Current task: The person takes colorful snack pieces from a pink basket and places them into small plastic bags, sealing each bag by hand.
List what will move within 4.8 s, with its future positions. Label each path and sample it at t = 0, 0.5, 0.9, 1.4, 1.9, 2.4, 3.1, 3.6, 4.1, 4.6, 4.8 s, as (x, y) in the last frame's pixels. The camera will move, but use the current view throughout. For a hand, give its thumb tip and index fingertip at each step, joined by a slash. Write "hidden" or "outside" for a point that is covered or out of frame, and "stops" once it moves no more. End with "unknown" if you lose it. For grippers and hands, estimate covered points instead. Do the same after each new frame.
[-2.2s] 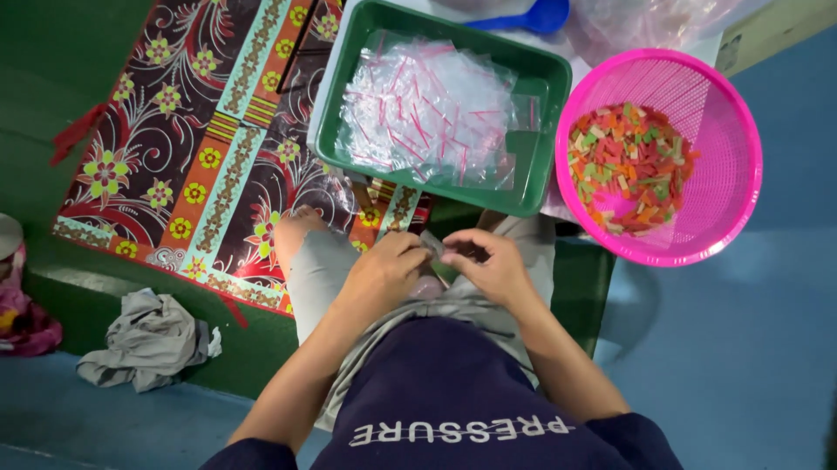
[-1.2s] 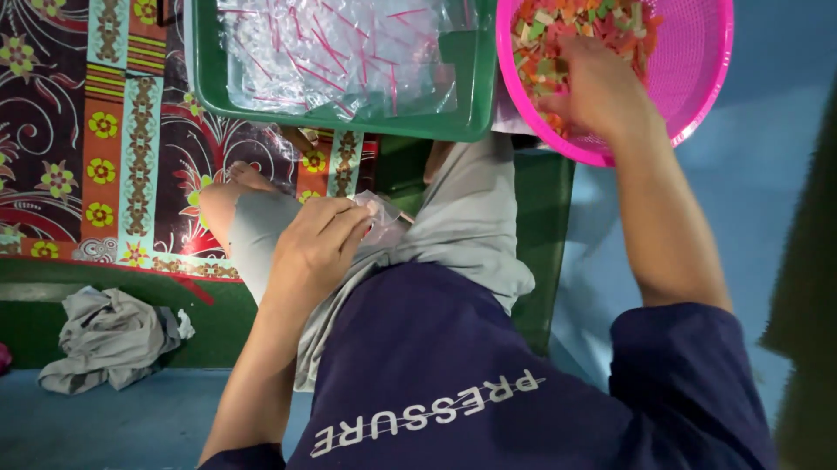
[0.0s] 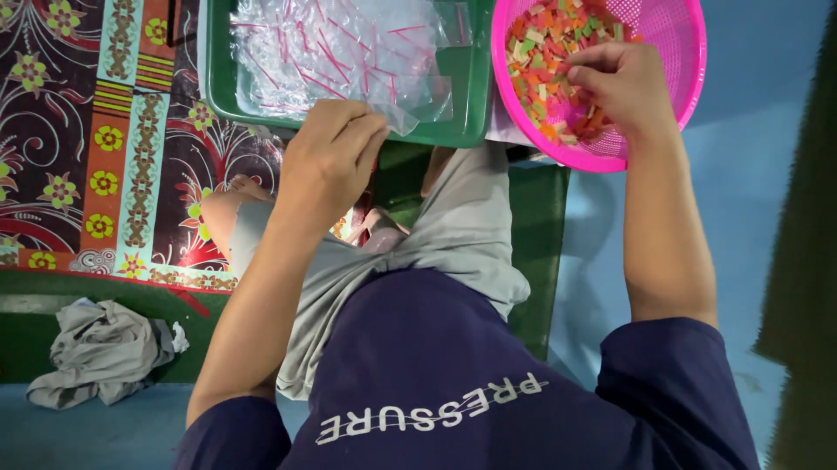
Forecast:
small clear zip bag: (396, 119) (401, 110) (403, 96) (400, 107) (413, 122) (410, 183) (404, 206) outside hidden hidden hidden
orange-red snack pieces: hidden (574, 61) (486, 67) (394, 105) hidden hidden hidden hidden hidden hidden hidden
left hand: (382, 128)/(383, 118) (386, 118)/(388, 116) (395, 115)/(389, 83) (398, 119)/(390, 80) (412, 138)/(402, 133) (393, 180)/(405, 163) (393, 205)/(396, 200) (390, 222)/(385, 194) (387, 232)/(389, 213) (384, 245)/(383, 225) (385, 234)/(384, 218)
right hand: (576, 74)/(569, 63) (579, 66)/(578, 50) (503, 72)/(502, 47) (423, 109)/(415, 85) (412, 137)/(421, 110) (418, 176)/(417, 171) (415, 197)/(413, 207) outside outside (383, 105)/(392, 91) (382, 129)/(399, 104)

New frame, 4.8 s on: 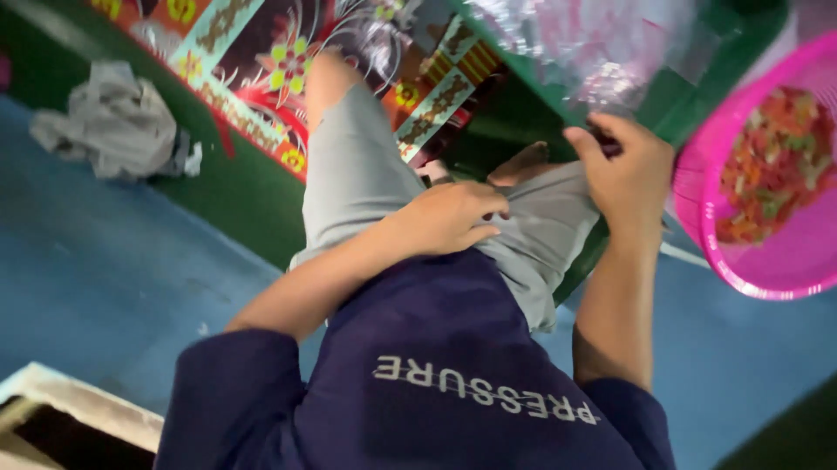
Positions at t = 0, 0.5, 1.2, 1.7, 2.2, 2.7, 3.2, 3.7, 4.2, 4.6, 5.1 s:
small clear zip bag: hidden hidden (665, 148) (519, 187) (523, 199) (498, 229) (499, 241) (501, 235) (505, 228) (505, 223) (500, 213)
left hand: (494, 229)/(503, 214) (508, 232)/(518, 216) (505, 241)/(513, 223) (505, 211)/(508, 198) (497, 205)/(495, 196) (484, 220)/(482, 223) (493, 233)/(490, 235) (494, 224)/(492, 225) (489, 218)/(492, 215) (486, 218)/(491, 211) (484, 214)/(484, 210)
right hand: (562, 136)/(590, 124) (608, 145)/(624, 135) (700, 144)/(704, 139) (539, 181)/(540, 176) (525, 216)/(534, 194) (496, 243)/(508, 240) (500, 253)/(512, 248) (509, 251)/(514, 245) (524, 245)/(524, 240) (530, 243)/(528, 236) (540, 226)/(554, 226)

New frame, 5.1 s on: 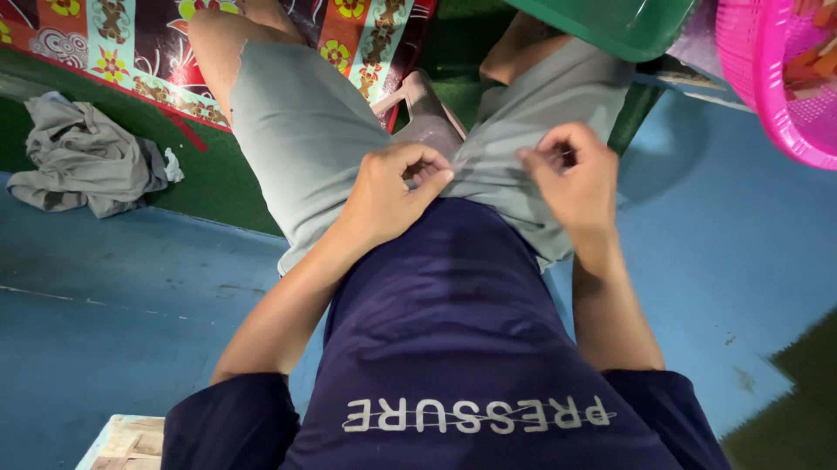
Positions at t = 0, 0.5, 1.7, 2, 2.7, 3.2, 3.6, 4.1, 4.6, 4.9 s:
small clear zip bag: (464, 167) (458, 175) (468, 162) (472, 162) (515, 114) (514, 125) (511, 127) (508, 162) (512, 188) (540, 152)
pale green snack piece: hidden hidden hidden hidden (747, 67) (521, 126) (522, 129) (501, 156) (726, 62) outside
left hand: (447, 174)/(445, 169) (457, 193)/(453, 187) (451, 176)/(461, 164) (449, 171)/(460, 161) (484, 141)/(502, 120) (505, 130)/(504, 110) (480, 137)/(492, 119) (496, 160)/(488, 158) (474, 173)/(501, 175) (527, 164)/(539, 151)
right hand: (524, 155)/(540, 151) (468, 185)/(472, 174) (816, 51)/(826, 23) (721, 54)/(744, 19) (730, 93)/(750, 77) (545, 139)/(531, 129) (534, 136)/(528, 121) (499, 189)/(523, 148) (511, 192)/(516, 180) (557, 154)/(553, 155)

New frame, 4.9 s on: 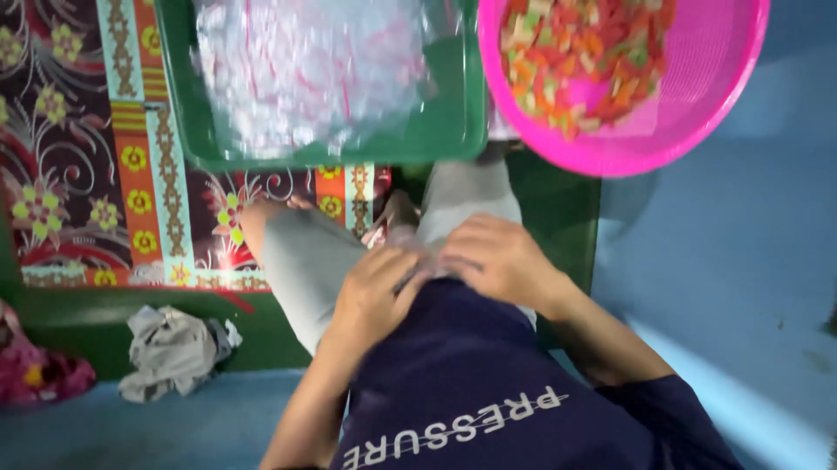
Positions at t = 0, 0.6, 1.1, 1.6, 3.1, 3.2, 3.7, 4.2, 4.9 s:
pale pink plastic stool: (399, 219) (399, 219) (399, 219) (399, 219) (314, 263) (295, 274) (298, 263) (315, 269) (315, 269)
small clear zip bag: (429, 258) outside hidden hidden hidden hidden hidden hidden hidden
pale green snack piece: (583, 71) outside hidden hidden hidden hidden hidden hidden hidden
left hand: (428, 267)/(429, 257) (489, 107)/(488, 52) (390, 263)/(393, 225) (362, 287)/(354, 284) (348, 300)/(347, 298) (329, 305)/(328, 299) (300, 270)/(308, 256) (363, 275)/(351, 276) (467, 286)/(462, 279)

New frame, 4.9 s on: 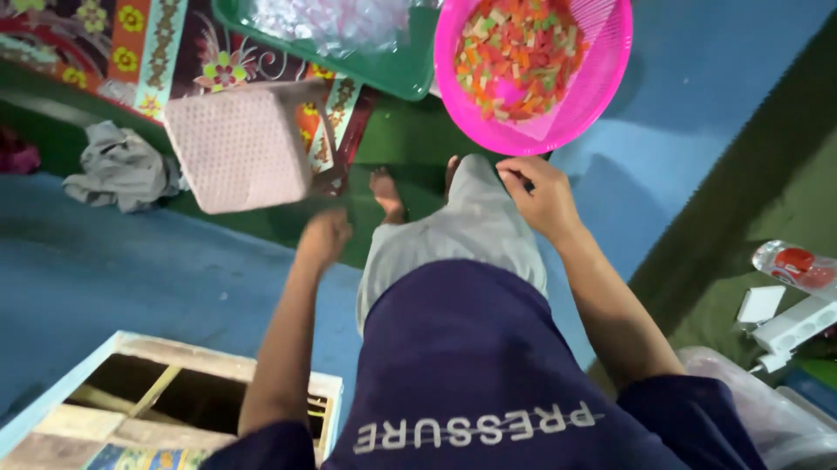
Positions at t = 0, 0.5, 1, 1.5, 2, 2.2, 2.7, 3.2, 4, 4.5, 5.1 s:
small clear zip bag: hidden hidden hidden (470, 213) (481, 218) (483, 231) (501, 201) (490, 178) (471, 174) (477, 158) (475, 143)
left hand: (346, 231)/(347, 224) (336, 41)/(329, 20) (347, 46)/(344, 39) (458, 242)/(466, 229) (463, 233)/(466, 221) (471, 240)/(468, 217) (500, 209)/(506, 200) (496, 206)/(494, 199) (461, 174)/(460, 174) (468, 162)/(462, 160) (464, 148)/(461, 147)
right hand: (501, 177)/(496, 171) (490, 219)/(483, 212) (529, 214)/(518, 201) (483, 244)/(475, 194) (502, 217)/(499, 202) (495, 221)/(515, 176) (499, 210)/(508, 195) (498, 199)/(501, 189) (497, 151)/(494, 134) (482, 133)/(484, 132) (521, 123)/(516, 113)

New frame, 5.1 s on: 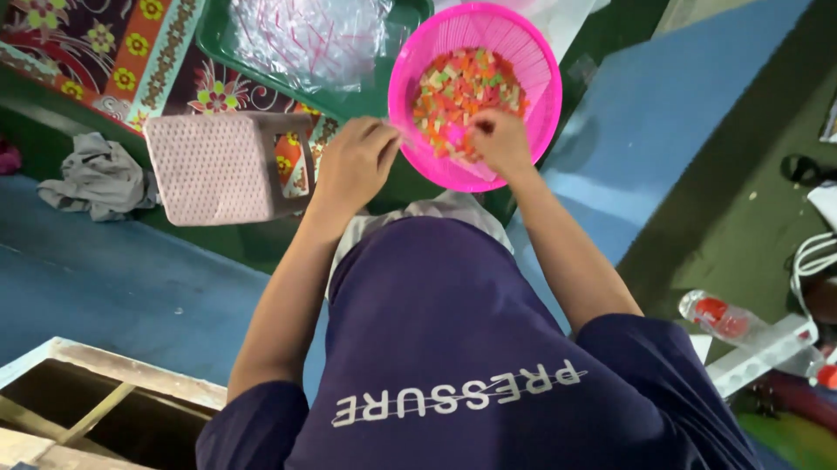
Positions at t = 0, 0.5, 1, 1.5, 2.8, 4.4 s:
pink plastic basket: (475, 97) (475, 97) (475, 97) (475, 97) (475, 97) (497, 169)
small clear zip bag: (411, 136) (456, 134) (463, 144) (476, 160) (496, 129) hidden
left hand: (399, 139)/(397, 138) (445, 140)/(446, 123) (459, 149)/(453, 137) (459, 175)/(465, 164) (473, 156)/(458, 134) (233, 102)/(247, 94)
right hand: (472, 136)/(468, 128) (484, 135)/(487, 122) (472, 144)/(469, 133) (478, 168)/(477, 151) (521, 115)/(525, 116) (556, 214)/(560, 194)

